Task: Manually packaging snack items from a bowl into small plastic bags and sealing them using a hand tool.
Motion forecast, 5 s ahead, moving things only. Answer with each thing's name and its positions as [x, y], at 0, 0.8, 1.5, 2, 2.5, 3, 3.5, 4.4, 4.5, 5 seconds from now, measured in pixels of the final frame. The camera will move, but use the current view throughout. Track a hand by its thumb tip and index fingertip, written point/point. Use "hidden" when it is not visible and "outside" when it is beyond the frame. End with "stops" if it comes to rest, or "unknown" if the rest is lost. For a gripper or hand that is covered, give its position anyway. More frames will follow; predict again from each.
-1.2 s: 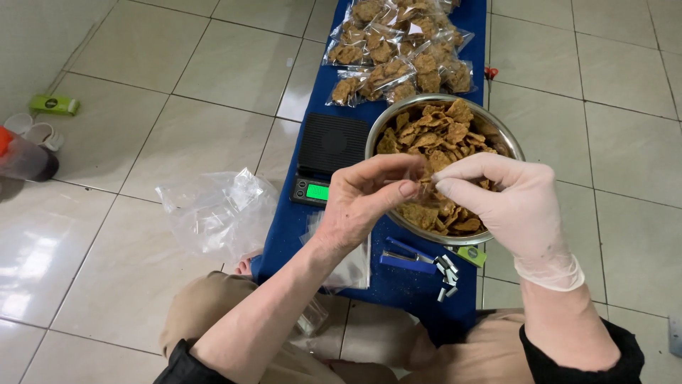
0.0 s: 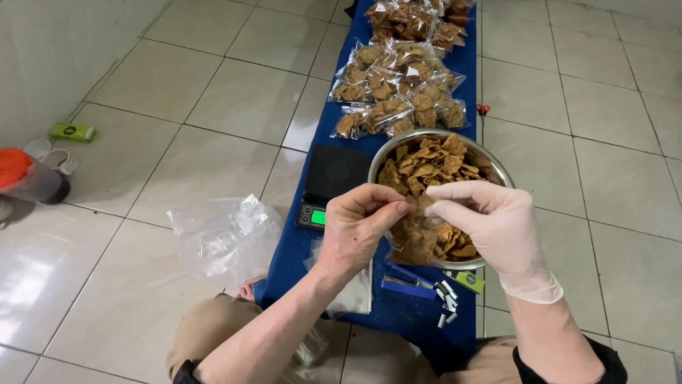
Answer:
left hand: [408, 203]/[407, 198] [401, 208]/[405, 197] [397, 207]/[404, 202] [405, 213]/[406, 202] [401, 211]/[407, 204] [389, 206]/[407, 202] [388, 206]/[409, 209] [385, 214]/[405, 211] [405, 214]/[408, 209] [407, 216]/[414, 209]
right hand: [432, 207]/[429, 192] [432, 212]/[432, 197] [442, 217]/[434, 213] [430, 215]/[432, 204] [436, 208]/[433, 199] [440, 201]/[437, 200] [445, 205]/[443, 206] [435, 210]/[437, 209] [437, 208]/[437, 208] [427, 210]/[425, 210]

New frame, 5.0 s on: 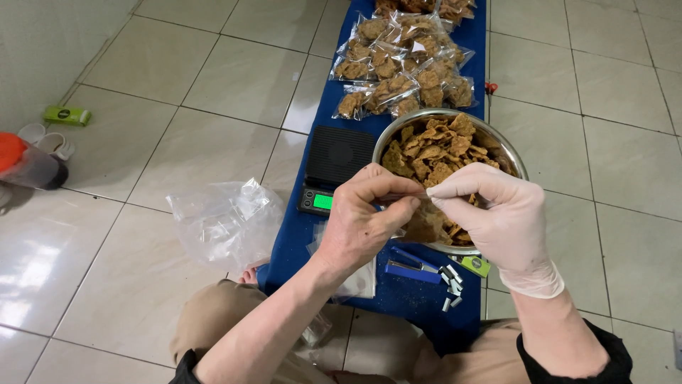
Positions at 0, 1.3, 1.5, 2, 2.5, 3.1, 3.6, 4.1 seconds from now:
small clear plastic bag of snack chips: [420, 222] [364, 220] [362, 225] [372, 247] [368, 256] [379, 269] hidden hidden
blue stapler: [413, 267] [413, 267] [411, 267] [403, 270] [474, 276] [444, 251] [442, 236] [440, 238]
left hand: [413, 202]/[421, 194] [374, 186]/[372, 190] [366, 196]/[373, 192] [382, 218]/[390, 216] [384, 233]/[395, 237] [395, 244]/[409, 245] [403, 228]/[413, 229] [402, 231]/[412, 232]
right hand: [434, 194]/[433, 195] [437, 240]/[432, 236] [415, 287]/[410, 270] [406, 287]/[415, 252] [487, 289]/[459, 272] [438, 273]/[425, 245] [436, 253]/[427, 228] [437, 252]/[425, 230]

